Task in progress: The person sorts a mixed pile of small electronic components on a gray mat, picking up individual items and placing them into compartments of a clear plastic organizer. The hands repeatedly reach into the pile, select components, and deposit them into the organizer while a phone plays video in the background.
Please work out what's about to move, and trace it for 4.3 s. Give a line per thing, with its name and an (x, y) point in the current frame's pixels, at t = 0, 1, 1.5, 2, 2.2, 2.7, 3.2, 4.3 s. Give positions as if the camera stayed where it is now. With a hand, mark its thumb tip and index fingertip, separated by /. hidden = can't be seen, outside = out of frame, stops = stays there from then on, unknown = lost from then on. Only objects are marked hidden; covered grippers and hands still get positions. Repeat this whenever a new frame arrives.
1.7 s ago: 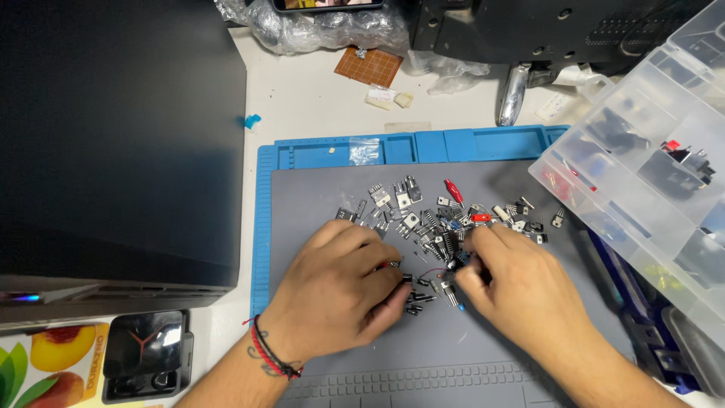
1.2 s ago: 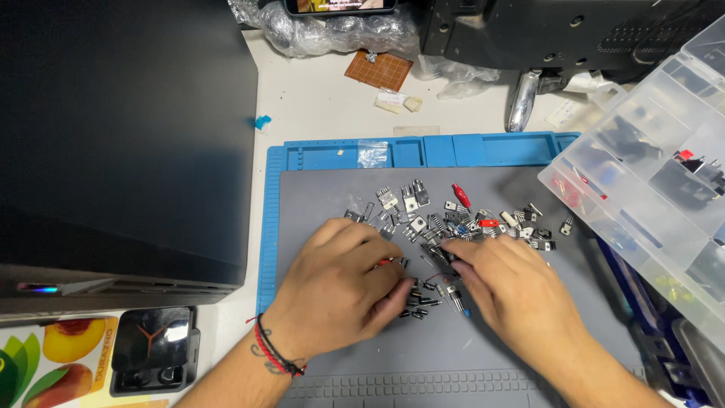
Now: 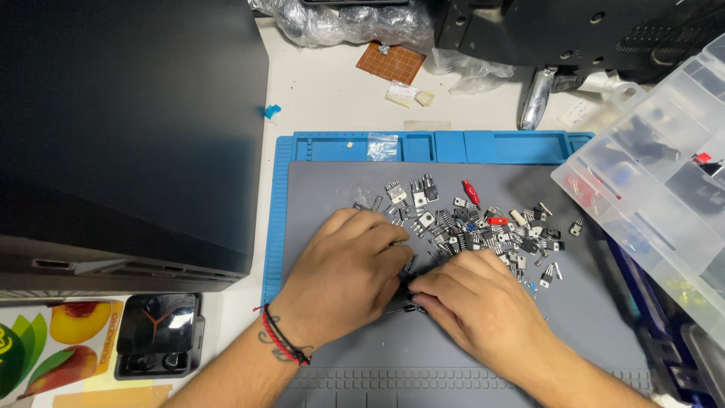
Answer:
pile of small electronic components: (476, 232) (476, 232) (476, 232) (476, 232) (485, 247) (483, 236) stops
left hand: (392, 269)/(402, 263) (418, 302)/(407, 307) (425, 309)/(408, 316) (419, 299)/(410, 308) (418, 299)/(408, 308) (413, 292)/(412, 305) (410, 294)/(410, 305) (417, 298)/(414, 307)
right hand: (418, 299)/(412, 289) (485, 269)/(488, 258) (500, 372)/(489, 332) (469, 397)/(468, 317) (464, 387)/(464, 307) (446, 358)/(454, 276) (495, 378)/(512, 295) (483, 380)/(506, 303)

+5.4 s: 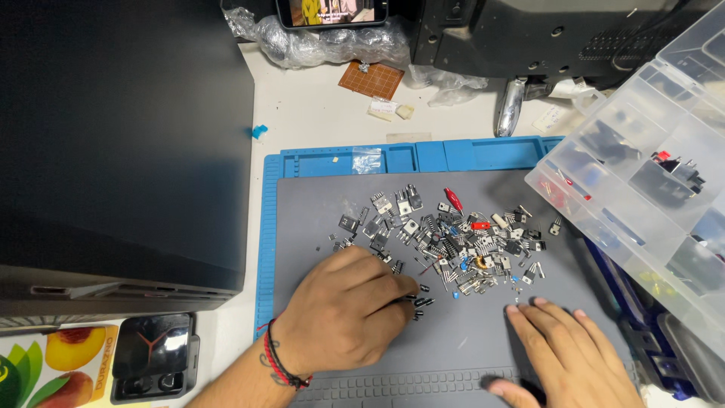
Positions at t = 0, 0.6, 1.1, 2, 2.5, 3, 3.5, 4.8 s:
thin wire-lead component: hidden hidden hidden hidden hidden (469, 264) (452, 298) (452, 316)
left hand: (399, 303)/(399, 315) (407, 311)/(406, 316) (407, 300)/(408, 316) (401, 299)/(407, 313) (402, 299)/(403, 311) (402, 286)/(424, 259) (437, 296)/(435, 292) (447, 313)/(434, 320)
right hand: (490, 384)/(514, 311) (480, 378)/(505, 301) (495, 353)/(530, 284) (559, 280)/(537, 240) (534, 253)/(531, 227) (486, 277)/(494, 250) (454, 310)/(457, 292) (455, 323)/(461, 313)

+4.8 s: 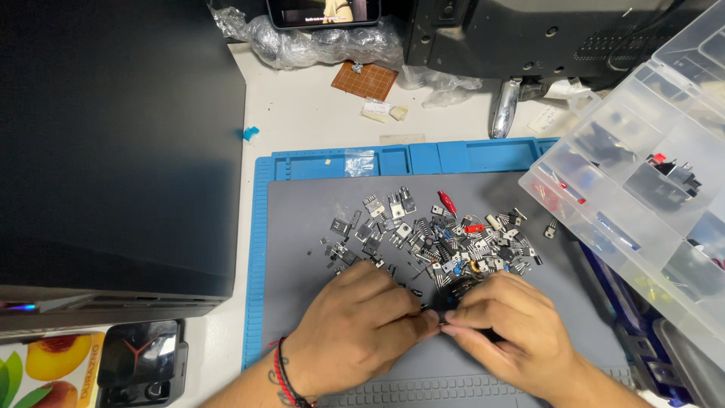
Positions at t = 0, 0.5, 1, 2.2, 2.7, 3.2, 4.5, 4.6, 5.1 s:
thin wire-lead component: (442, 323) (465, 316) hidden hidden hidden hidden hidden hidden hidden
left hand: (436, 320)/(422, 327) (437, 335)/(423, 304) (432, 319)/(408, 310) (431, 325)/(410, 312) (427, 324)/(407, 314) (418, 302)/(406, 294) (401, 314)/(376, 320) (403, 317)/(377, 318) (388, 290)/(386, 301)
right hand: (445, 329)/(451, 318) (485, 332)/(487, 311) (715, 115)/outside (642, 114)/(646, 124) (634, 110)/(636, 109) (576, 352)/(578, 306) (405, 319)/(422, 314) (412, 308)/(429, 322) (415, 300)/(416, 294)

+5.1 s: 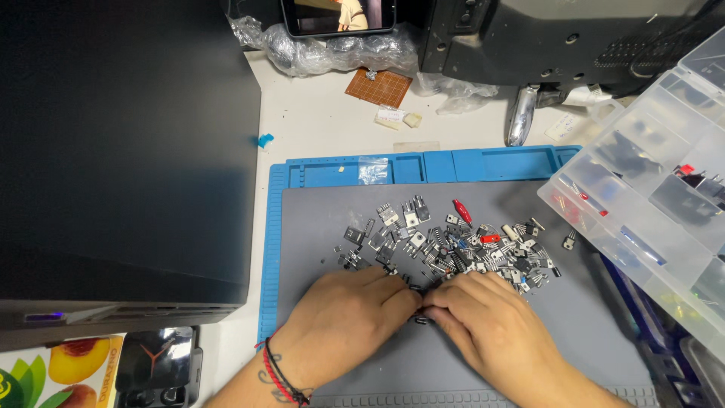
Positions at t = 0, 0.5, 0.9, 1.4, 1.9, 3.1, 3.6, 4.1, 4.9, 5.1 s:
small black capacitor: hidden (425, 293) (426, 290) (433, 291) (442, 278) (444, 305) (450, 294) (452, 276) (709, 114) (706, 115)
left hand: (400, 301)/(398, 312) (396, 314)/(388, 327) (402, 316)/(391, 328) (406, 316)/(398, 328) (406, 297)/(426, 274) (436, 316)/(445, 305) (402, 292)/(422, 296) (423, 329)/(424, 336) (431, 331)/(419, 339) (425, 330)/(414, 338)
right hand: (427, 311)/(428, 305) (442, 299)/(433, 288) (445, 299)/(438, 288) (450, 295)/(444, 292) (457, 285)/(452, 278) (447, 309)/(450, 313) (459, 294)/(464, 293) (472, 280)/(461, 271) outside outside

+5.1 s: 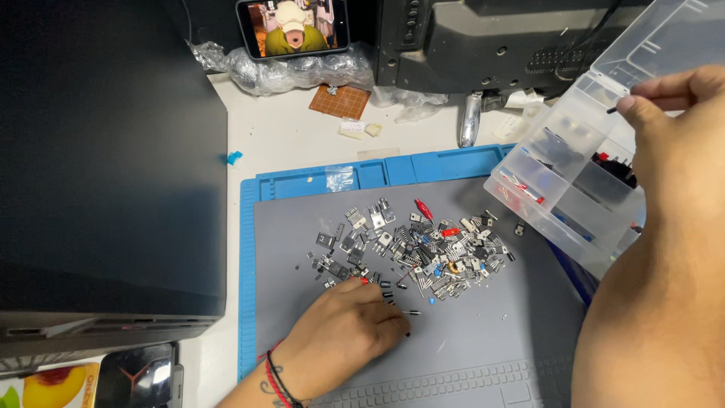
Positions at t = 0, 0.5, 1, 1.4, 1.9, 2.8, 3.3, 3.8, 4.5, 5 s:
small black capacitor: hidden hidden hidden (411, 328) (397, 281) hidden hidden hidden hidden hidden
small black capacitor with leads: hidden hidden hidden hidden (388, 279) (396, 285) (400, 293) (395, 290) (397, 289) (407, 292)
left hand: (396, 321)/(387, 330) (395, 322)/(382, 333) (384, 319)/(380, 332) (394, 317)/(398, 322) (394, 289)/(397, 277) (395, 294)/(406, 276) (394, 299)/(408, 290) (381, 301)/(405, 283) (389, 293)/(391, 267) (387, 293)/(393, 296)
right hand: (626, 97)/(637, 92) (607, 112)/(609, 95) (532, 200)/(549, 177) (532, 210)/(554, 177) (405, 292)/(406, 279) (678, 241)/(654, 178) (603, 111)/(599, 100) (558, 300)/(537, 286) (406, 294)/(403, 290) (409, 300)/(411, 286)

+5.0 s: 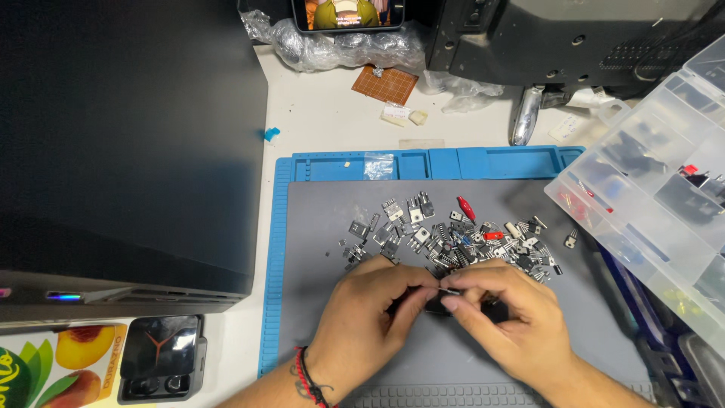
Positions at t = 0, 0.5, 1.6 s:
small black capacitor with leads: (450, 291) (464, 292) outside
left hand: (428, 290)/(434, 293) (440, 301)/(448, 297) (438, 298)/(440, 287)
right hand: (449, 300)/(454, 285) (461, 298)/(460, 292) outside

